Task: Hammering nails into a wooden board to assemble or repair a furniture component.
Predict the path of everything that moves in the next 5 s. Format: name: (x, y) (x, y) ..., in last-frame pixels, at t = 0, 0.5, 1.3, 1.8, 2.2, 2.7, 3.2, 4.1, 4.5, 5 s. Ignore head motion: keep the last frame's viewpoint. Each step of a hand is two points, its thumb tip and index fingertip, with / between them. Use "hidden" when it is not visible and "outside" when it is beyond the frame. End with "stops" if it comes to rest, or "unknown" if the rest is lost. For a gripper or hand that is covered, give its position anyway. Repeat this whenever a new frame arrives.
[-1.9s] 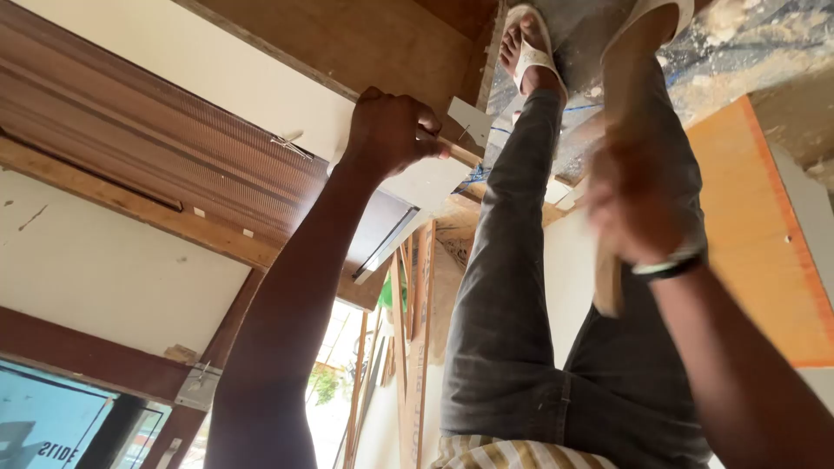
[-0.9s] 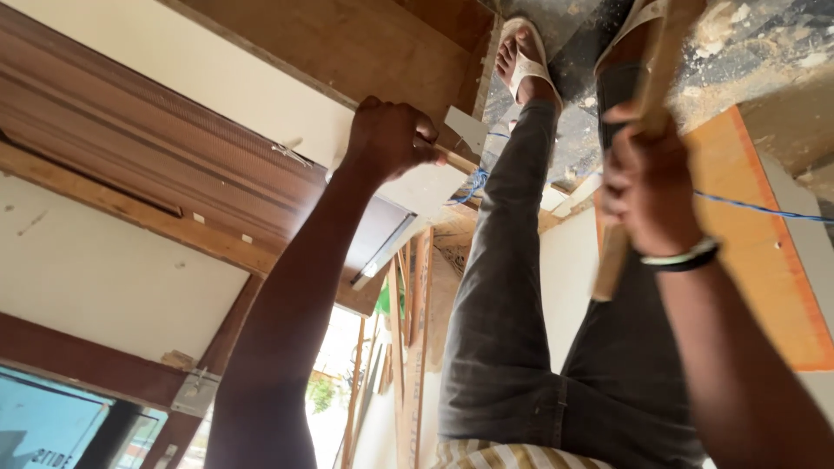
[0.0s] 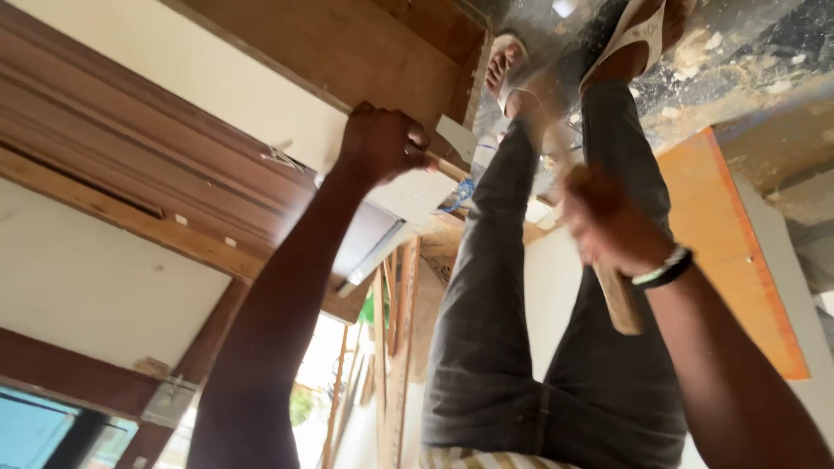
wooden-handled hammer: (582, 202) (604, 166) (546, 216) (598, 146) (535, 221) (572, 182) (572, 179) (627, 209) (616, 220) (626, 225)
left hand: (437, 171)/(419, 156) (436, 171)/(420, 153) (433, 164)/(419, 149) (433, 172)/(418, 157) (433, 168)/(418, 152) (435, 170)/(415, 157) (432, 170)/(418, 156) (474, 139)/(454, 118) (516, 99)/(496, 83) (455, 87)/(441, 75)
right hand: (531, 221)/(526, 225) (597, 172)/(586, 181) (527, 213)/(525, 223) (565, 175)/(559, 188) (554, 195)/(535, 207) (546, 198)/(539, 211) (544, 184)/(541, 199) (604, 201)/(603, 208) (595, 212)/(592, 221) (605, 214)/(602, 219)

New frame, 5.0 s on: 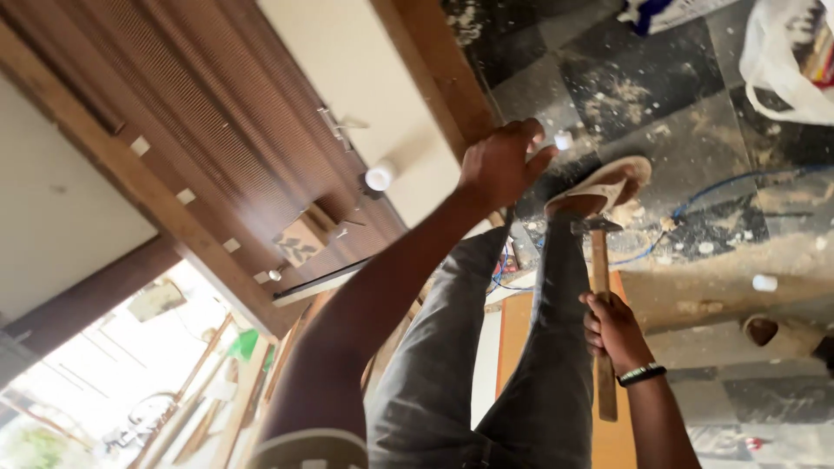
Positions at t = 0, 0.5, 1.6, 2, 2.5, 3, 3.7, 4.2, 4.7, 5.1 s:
wooden-handled hammer: (602, 313) (589, 296) (649, 284) (641, 240) (648, 237) (643, 238) (646, 232) stops
leaf-patterned wooden block: (302, 237) (302, 237) (509, 200) (498, 148) (492, 121) (489, 125) (495, 115) (485, 111) (491, 124) (491, 124)
left hand: (553, 152)/(538, 139) (353, 219)/(342, 207) (569, 231)/(522, 155) (542, 117)/(520, 91) (518, 133)/(499, 108) (503, 140)/(496, 108) (513, 130)/(500, 97) (512, 116)/(485, 109) (515, 136)/(492, 110) (512, 139)/(491, 101)
right hand: (589, 299)/(582, 303) (575, 283)/(571, 288) (632, 273)/(633, 279) (629, 234)/(628, 239) (637, 233)/(628, 235) (632, 234)/(623, 234) (637, 229)/(626, 229) stops

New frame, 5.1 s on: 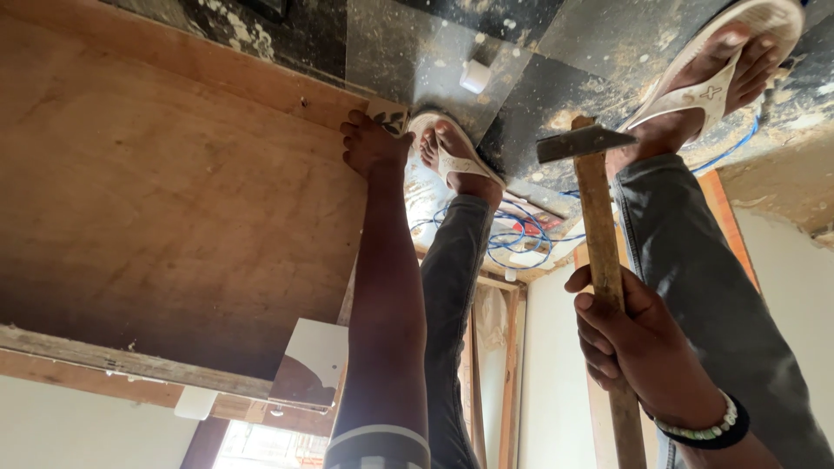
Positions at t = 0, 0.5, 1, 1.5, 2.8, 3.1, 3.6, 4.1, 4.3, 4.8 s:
wooden-handled hammer: (607, 287) (612, 286) (614, 293) (615, 296) (630, 305) (624, 302) (609, 296) (629, 276) (596, 293) (548, 346)
leaf-patterned wooden block: (387, 120) (393, 116) (386, 112) (386, 117) (383, 127) (386, 118) (395, 119) (404, 120) stops
left hand: (413, 134)/(348, 118) (422, 128)/(370, 102) (404, 125)/(362, 108) (403, 132)/(361, 112) (399, 150)/(364, 132) (405, 135)/(365, 117) (427, 129)/(372, 94) outside/(408, 424) (288, 448)/(294, 434) (281, 386)/(285, 379)
right hand: (581, 295)/(569, 291) (585, 299)/(572, 295) (587, 306)/(574, 299) (588, 307)/(574, 303) (603, 315)/(587, 309) (596, 315)/(583, 308) (582, 312)/(572, 306) (601, 286)/(596, 289) (580, 285)/(570, 281) (529, 332)/(527, 329)

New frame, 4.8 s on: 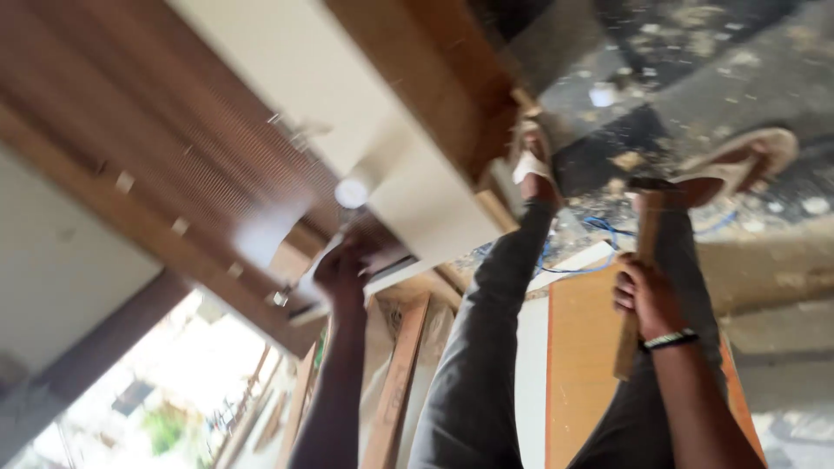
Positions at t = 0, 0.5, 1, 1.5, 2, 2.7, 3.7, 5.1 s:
wooden-handled hammer: (639, 276) (665, 249) (614, 146) (603, 126) (609, 124) (607, 122) (636, 105) (622, 123)
leaf-patterned wooden block: (524, 102) (524, 102) (524, 102) (524, 102) (524, 102) (524, 102) (524, 102) (534, 83)
small metal nail: hidden (816, 60) hidden hidden hidden (587, 65) hidden (581, 68)
left hand: (349, 247)/(354, 244) (694, 99)/(696, 86) (571, 65)/(564, 63) (544, 92)/(543, 89) (545, 86)/(547, 85) (551, 87)/(550, 87) (550, 90)/(549, 88) (537, 82)/(529, 93)
right hand: (625, 262)/(620, 262) (651, 234)/(647, 238) (607, 141)/(605, 143) (601, 131)/(595, 117) (608, 119)/(603, 111) (605, 120)/(596, 115) (629, 103)/(622, 102) (621, 120)/(608, 121)

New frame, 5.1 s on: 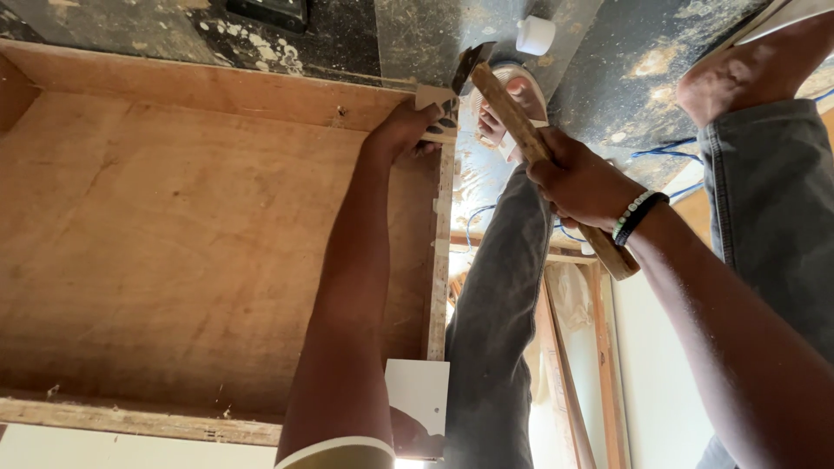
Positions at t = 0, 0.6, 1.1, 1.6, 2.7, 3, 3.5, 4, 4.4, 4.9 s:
wooden-handled hammer: (542, 159) (539, 165) (538, 164) (538, 161) (577, 117) (558, 159) (563, 121) (570, 136) (535, 176) (546, 149)
leaf-patterned wooden block: (437, 113) (438, 119) (441, 124) stops
left hand: (439, 108)/(442, 122) (439, 110)/(439, 134) (442, 117)/(444, 142) (440, 116)/(444, 137) (444, 115)/(445, 141) (445, 118)/(444, 144) (443, 118)/(444, 141) (447, 121)/(448, 142) (442, 119)/(442, 135) (441, 116)/(439, 131)
right hand: (534, 166)/(524, 161) (524, 170)/(531, 176) (524, 169)/(538, 184) (523, 165)/(535, 179) (553, 130)/(549, 126) (532, 164)/(534, 168) (539, 136)/(539, 134) (520, 152)/(550, 123) (540, 121)/(553, 115) (530, 158)/(538, 157)

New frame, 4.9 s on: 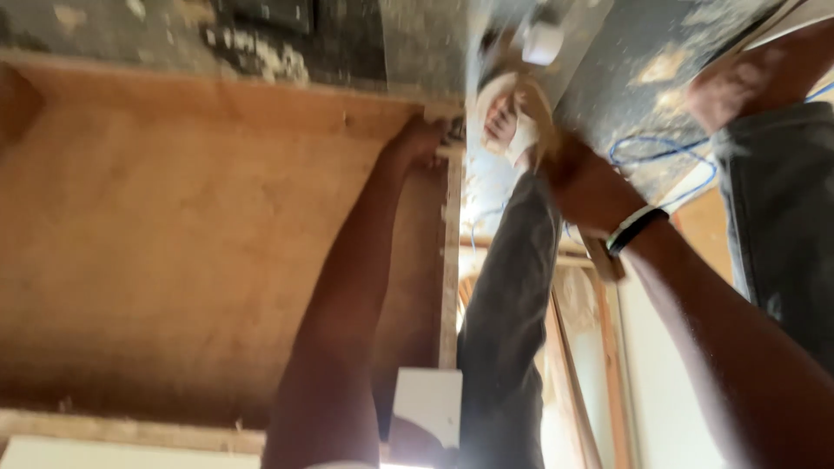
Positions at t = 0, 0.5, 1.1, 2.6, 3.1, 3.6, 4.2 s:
wooden-handled hammer: (554, 150) (567, 140) (570, 148) (554, 172) (564, 140) (556, 196) (805, 298)
left hand: (444, 118)/(442, 133) (445, 124)/(443, 146) (449, 109)/(443, 124) (445, 119)/(445, 139) (435, 118)/(442, 137) (434, 115)/(434, 117) (463, 145)/(412, 110)
right hand: (537, 160)/(546, 159) (551, 145)/(565, 141) (552, 182)/(545, 157) (550, 163)/(555, 161) (547, 147)/(557, 135) (537, 197)/(542, 181) (775, 308)/(752, 304)

